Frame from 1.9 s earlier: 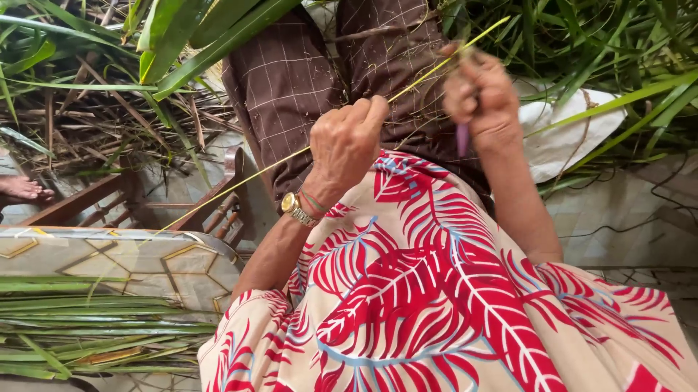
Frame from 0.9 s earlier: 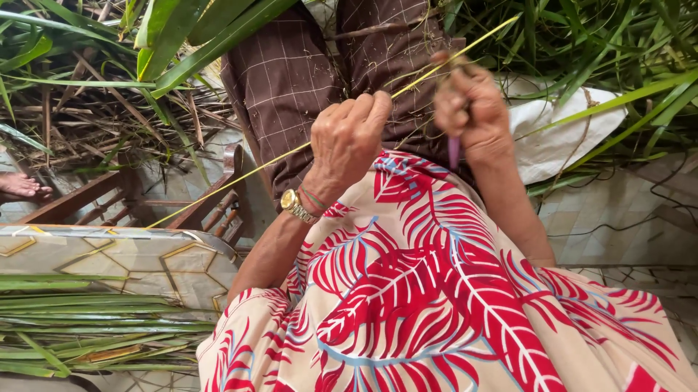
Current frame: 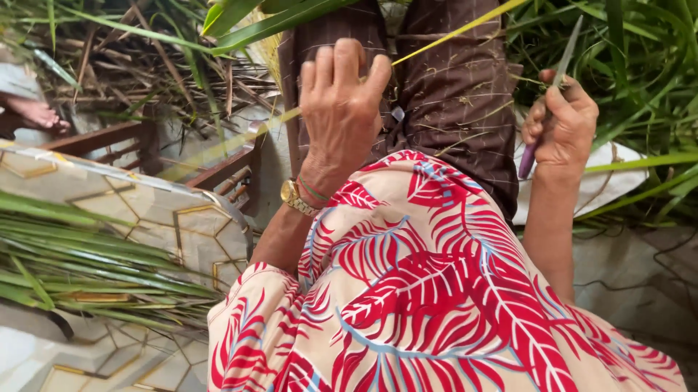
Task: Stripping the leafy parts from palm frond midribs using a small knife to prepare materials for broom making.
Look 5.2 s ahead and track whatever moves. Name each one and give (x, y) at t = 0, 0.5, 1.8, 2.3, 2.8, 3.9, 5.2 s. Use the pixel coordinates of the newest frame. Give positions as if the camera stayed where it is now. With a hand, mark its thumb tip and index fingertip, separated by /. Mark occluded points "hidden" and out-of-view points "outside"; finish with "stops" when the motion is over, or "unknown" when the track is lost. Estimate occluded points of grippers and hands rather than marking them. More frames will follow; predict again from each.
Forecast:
small knife with purple handle: (551, 96) (531, 94) (517, 92) (501, 84) (453, 70) (443, 78) (668, 77)
thin yellow palm midrib: (349, 85) (201, 93) hidden hidden hidden hidden hidden
palm leaflet with yellow-green midrib: (300, 15) (300, 15) (300, 15) outside outside outside outside
left hand: (360, 58)/(373, 65) (165, 52)/(203, 42) (303, 25)/(312, 10) outside (375, 17)/(367, 7) (400, 23)/(395, 22) (230, 16)/(242, 30)
right hand: (547, 84)/(543, 78) (529, 82)/(524, 75) (512, 76)/(510, 70) (491, 78)/(490, 64) (445, 77)/(439, 67) (432, 79)/(431, 79) (685, 61)/(671, 74)

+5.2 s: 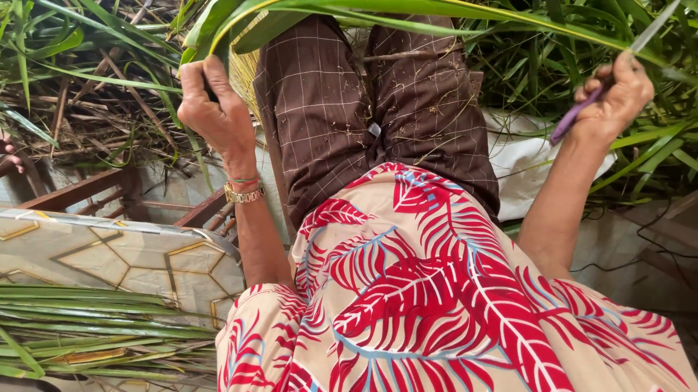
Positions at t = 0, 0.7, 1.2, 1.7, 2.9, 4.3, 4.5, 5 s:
small knife with purple handle: (617, 69) (638, 158) (652, 170) (500, 94) (591, 110) (465, 114) (468, 114) (500, 89)
palm leaflet with yellow-green midrib: (436, 9) (458, 29) outside (457, 4) (428, 21) (514, 48) (513, 50) (504, 57)
green leaf blade strip: (414, 26) (489, 66) (489, 58) (479, 20) (548, 104) hidden hidden hidden
left hand: (208, 61)/(221, 73) (246, 36)/(255, 55) (246, 28)/(257, 50) (415, 59)/(419, 69) (434, 35)/(437, 42) (455, 98)/(451, 111) (458, 101)/(455, 114) (414, 113)/(408, 119)
right hand: (629, 53)/(619, 66) (669, 137)/(656, 143) outside/(667, 162) (488, 70)/(478, 66) (584, 104)/(578, 100) (461, 117)/(465, 92) (466, 107)/(474, 87) (511, 61)/(513, 41)

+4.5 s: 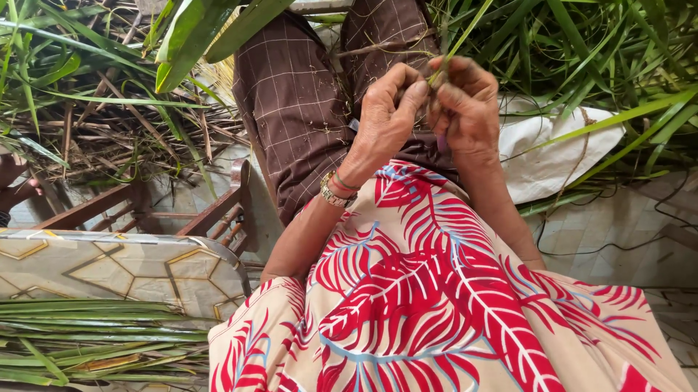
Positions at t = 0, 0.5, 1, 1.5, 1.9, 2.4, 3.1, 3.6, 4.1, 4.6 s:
small knife with purple handle: (441, 96) (477, 66) (467, 78) (453, 78) (475, 77) (479, 77) (565, 73) (548, 64) (533, 61) (422, 105)
palm leaflet with yellow-green midrib: (473, 24) (472, 33) (444, 55) (423, 67) (403, 78) (429, 67) (279, 12) (428, 66) (445, 62) (440, 51)
left hand: (424, 84)/(422, 97) (386, 101)/(382, 108) (373, 109)/(370, 118) (427, 65)/(421, 67) (326, 116)/(326, 123) (366, 103)/(365, 113) (259, 52)/(261, 60) (359, 98)/(361, 100) (348, 102)/(355, 111) (404, 77)/(402, 84)
right hand: (437, 89)/(444, 67) (483, 36)/(484, 15) (471, 49)/(467, 26) (452, 58)/(450, 38) (478, 46)/(480, 24) (486, 45)/(485, 25) (598, 33)/(606, 14) (570, 18)/(578, 10) (546, 16)/(556, 1) (412, 110)/(412, 66)

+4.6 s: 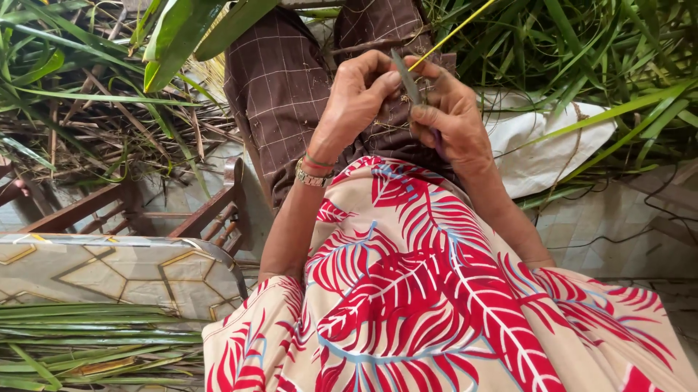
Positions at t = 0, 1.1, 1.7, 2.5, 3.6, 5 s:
small knife with purple handle: (418, 103) (451, 72) (465, 71) (443, 79) (494, 62) (498, 52)
palm leaflet with yellow-green midrib: (436, 48) (429, 47) (427, 51) (399, 66) (416, 57) (428, 50)
left hand: (400, 74)/(398, 81) (377, 95)/(379, 98) (345, 110)/(346, 117) (391, 70)/(392, 74) (312, 117)/(315, 124) (332, 106)/(335, 108)
right hand: (408, 108)/(408, 63) (442, 56)/(451, 20) (467, 43)/(473, 13) (439, 58)/(442, 26) (501, 27)/(507, 11) (501, 14)/(510, 9)

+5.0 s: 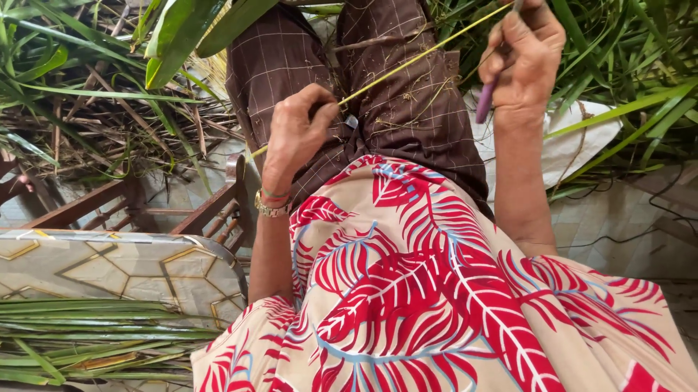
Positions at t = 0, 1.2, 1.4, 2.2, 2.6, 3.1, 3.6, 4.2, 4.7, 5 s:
small knife with purple handle: (502, 52) (443, 74) (475, 59) (431, 93) (459, 73) (498, 60) (469, 71) (421, 85) (427, 88) (448, 76)
palm leaflet with yellow-green midrib: (431, 50) (432, 54) (431, 50) (417, 50) (403, 62) (387, 72) (123, 60) (308, 120) (327, 131) (329, 128)
left hand: (334, 106)/(336, 107) (362, 106)/(362, 114) (338, 115)/(337, 123) (338, 103)/(335, 112) (308, 128)/(305, 133) (265, 138)/(268, 144) (212, 110)/(207, 114) (376, 121)/(374, 103) (371, 97)/(371, 105) (359, 100)/(366, 112)
right hand: (504, 14)/(514, 9) (434, 67)/(438, 52) (470, 31)/(472, 23) (412, 78)/(403, 61) (447, 42)/(441, 21) (503, 16)/(491, 13) (458, 51)/(454, 33) (414, 84)/(403, 64) (416, 93)/(416, 74) (437, 66)/(434, 55)

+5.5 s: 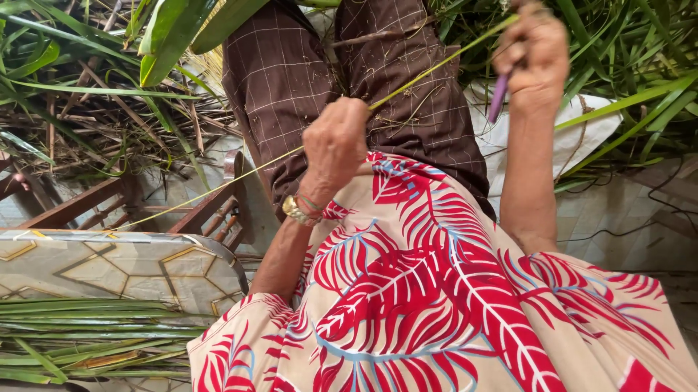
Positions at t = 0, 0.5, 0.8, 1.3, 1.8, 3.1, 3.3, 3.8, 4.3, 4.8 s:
small knife with purple handle: (513, 54) (429, 82) (515, 49) (448, 79) (460, 83) (433, 82) (453, 76) (552, 51) (491, 62) (477, 69)
palm leaflet with yellow-green midrib: (316, 143) (357, 124) (371, 126) (380, 118) (361, 124) (326, 129) (319, 131) (241, 165) (200, 115) (122, 116)
left hand: (354, 110)/(360, 121) (391, 93)/(390, 97) (378, 117)/(380, 127) (392, 106)/(392, 123) (368, 112)/(370, 126) (360, 104)/(354, 105) (338, 113)/(351, 120) (278, 132)/(287, 137) (215, 108)/(221, 115) (135, 129)/(133, 122)
right hand: (509, 30)/(523, 14) (419, 82)/(410, 68) (521, 2)/(515, 7) (438, 83)/(429, 70) (451, 91)/(446, 63) (421, 89)/(409, 57) (439, 56)/(427, 56) outside/(562, 0) (487, 42)/(479, 42) (473, 46)/(466, 46)

